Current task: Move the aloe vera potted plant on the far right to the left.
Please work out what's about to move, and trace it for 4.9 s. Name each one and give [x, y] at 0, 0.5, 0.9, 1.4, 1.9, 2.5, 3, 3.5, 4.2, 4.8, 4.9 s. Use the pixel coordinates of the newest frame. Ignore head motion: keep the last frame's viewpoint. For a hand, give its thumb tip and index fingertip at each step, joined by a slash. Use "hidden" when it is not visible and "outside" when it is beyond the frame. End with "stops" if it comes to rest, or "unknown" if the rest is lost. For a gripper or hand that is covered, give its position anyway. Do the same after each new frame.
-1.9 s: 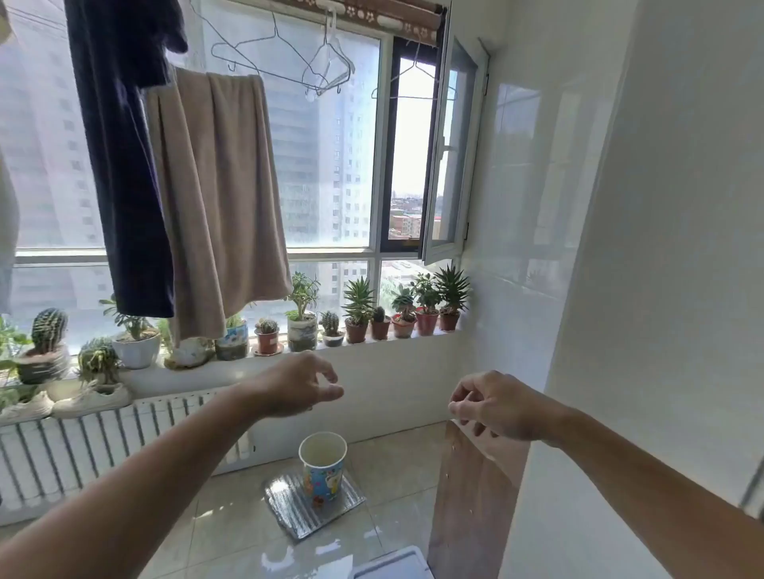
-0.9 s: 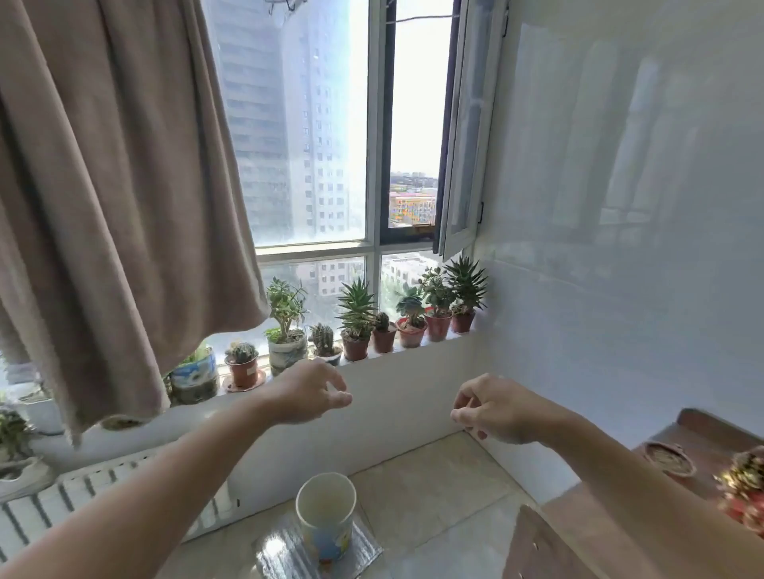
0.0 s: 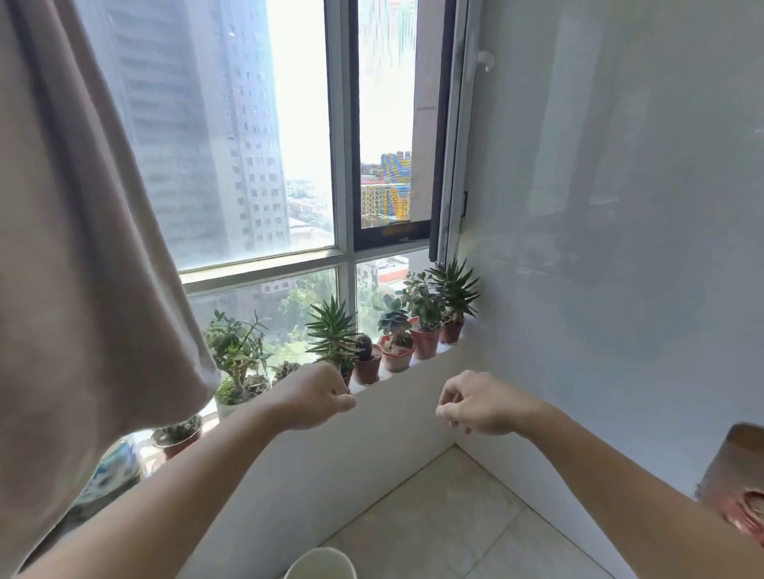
left hand: [356, 398]/[336, 411] [378, 342]/[359, 345] [391, 312]/[378, 318] [425, 311]/[411, 315] [468, 303]/[455, 310] [472, 305]/[462, 308] [480, 328]/[462, 325] [469, 334]/[446, 325] [467, 333]/[452, 319] [463, 336]/[446, 327] [463, 339]/[443, 332]
right hand: [436, 407]/[443, 414] [429, 342]/[432, 347] [431, 317]/[434, 319] [451, 307]/[455, 311] [483, 296]/[487, 303] [483, 301]/[482, 303] [486, 328]/[479, 328] [470, 329]/[463, 322] [460, 336]/[454, 325] stops

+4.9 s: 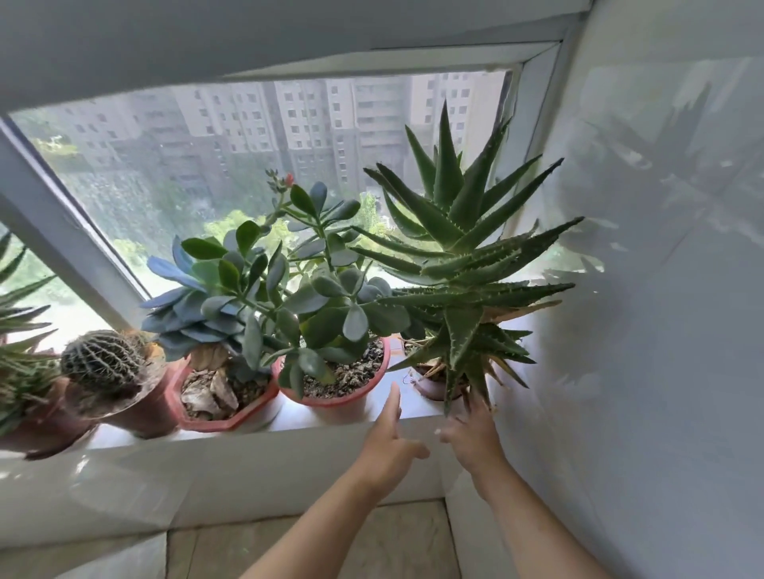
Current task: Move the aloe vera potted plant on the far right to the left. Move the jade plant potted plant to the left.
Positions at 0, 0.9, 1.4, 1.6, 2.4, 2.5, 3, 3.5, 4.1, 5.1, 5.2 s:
jade plant in round red pot: [325, 318] [325, 318] [325, 318] [325, 318] [325, 319] [328, 319] [330, 320] [343, 317] stops
left hand: [423, 453]/[396, 386] [442, 412]/[440, 374] [429, 411]/[436, 388] [433, 414]/[439, 387] [286, 391]/[299, 383] [291, 391]/[299, 380] [291, 381]/[304, 380] [297, 365]/[305, 366] [269, 400]/[282, 388] [101, 461]/[73, 476] [103, 457]/[89, 468]
right hand: [435, 433]/[452, 374] [444, 399]/[444, 374] [446, 412]/[443, 389] [441, 416]/[444, 383] [364, 381]/[352, 383] [372, 377]/[371, 376] [373, 391]/[362, 391] [376, 381]/[371, 377] [363, 410]/[347, 410] [224, 453]/[206, 460] [221, 448]/[201, 459]

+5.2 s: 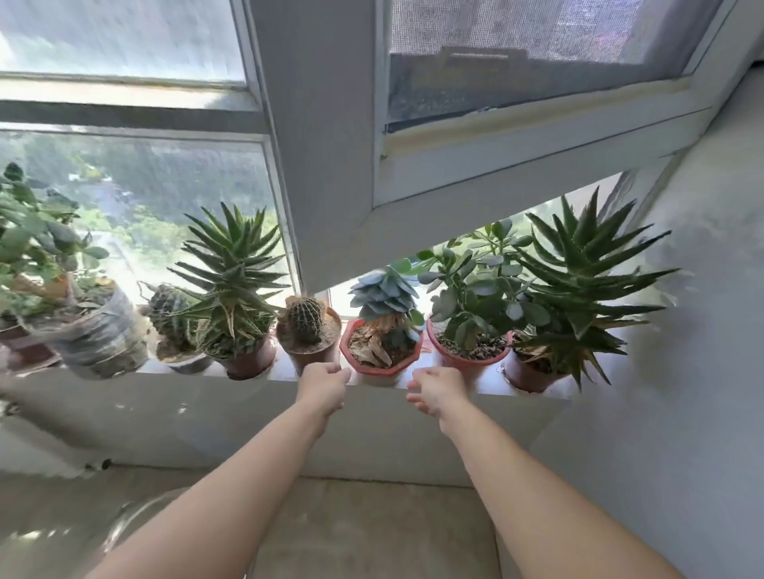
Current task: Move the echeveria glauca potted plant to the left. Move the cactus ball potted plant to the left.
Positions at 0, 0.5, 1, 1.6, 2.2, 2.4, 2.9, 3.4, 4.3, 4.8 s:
left hand: [346, 370]/[349, 373] [352, 368]/[353, 370] [368, 372]/[366, 371] [366, 369]/[361, 365] [363, 369]/[359, 364] [359, 373]/[357, 367] [289, 382]/[277, 384] [293, 373]/[280, 340] [300, 376]/[300, 342] [293, 373]/[297, 342]
right hand: [418, 376]/[413, 379] [396, 367]/[397, 373] [395, 373]/[393, 376] [415, 369]/[409, 369] [403, 371]/[399, 373] [400, 374]/[402, 374] [322, 395]/[329, 388] [289, 371]/[325, 349] [297, 366]/[310, 341] [297, 364]/[311, 340]

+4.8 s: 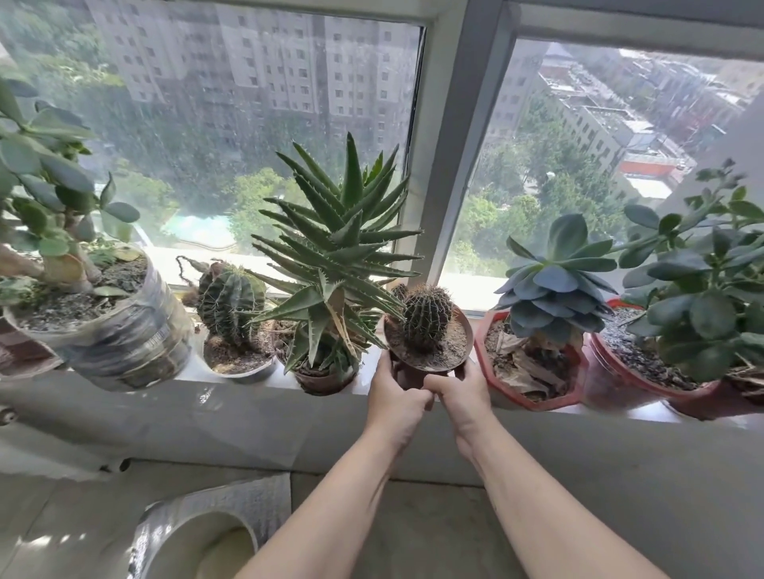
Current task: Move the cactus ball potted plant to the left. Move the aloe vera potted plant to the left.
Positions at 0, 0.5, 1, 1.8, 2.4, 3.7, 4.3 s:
left hand: [428, 405]/[423, 355] [415, 424]/[421, 370] [319, 410]/[289, 352] [325, 415]/[297, 356] [271, 425]/[253, 396] [217, 370]/[219, 366] [208, 373]/[213, 370]
right hand: [423, 387]/[432, 350] [407, 404]/[415, 383] [323, 410]/[333, 360] [340, 405]/[334, 362] [294, 434]/[288, 435] [248, 370]/[234, 376] [244, 368]/[229, 374]

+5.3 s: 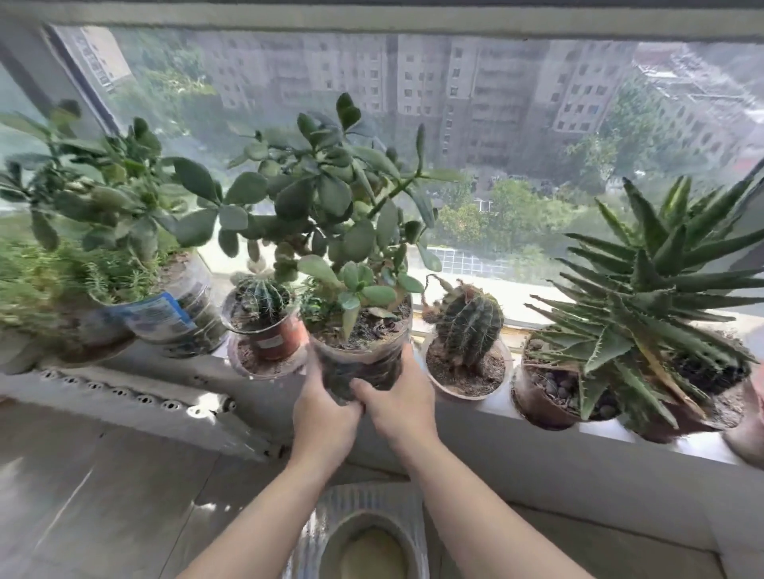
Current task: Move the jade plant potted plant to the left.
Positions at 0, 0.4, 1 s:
left hand: [364, 389]/[324, 336] [353, 392]/[322, 336] [354, 402]/[327, 341]
right hand: [351, 383]/[376, 339] [345, 365]/[375, 344] [352, 379]/[374, 366]

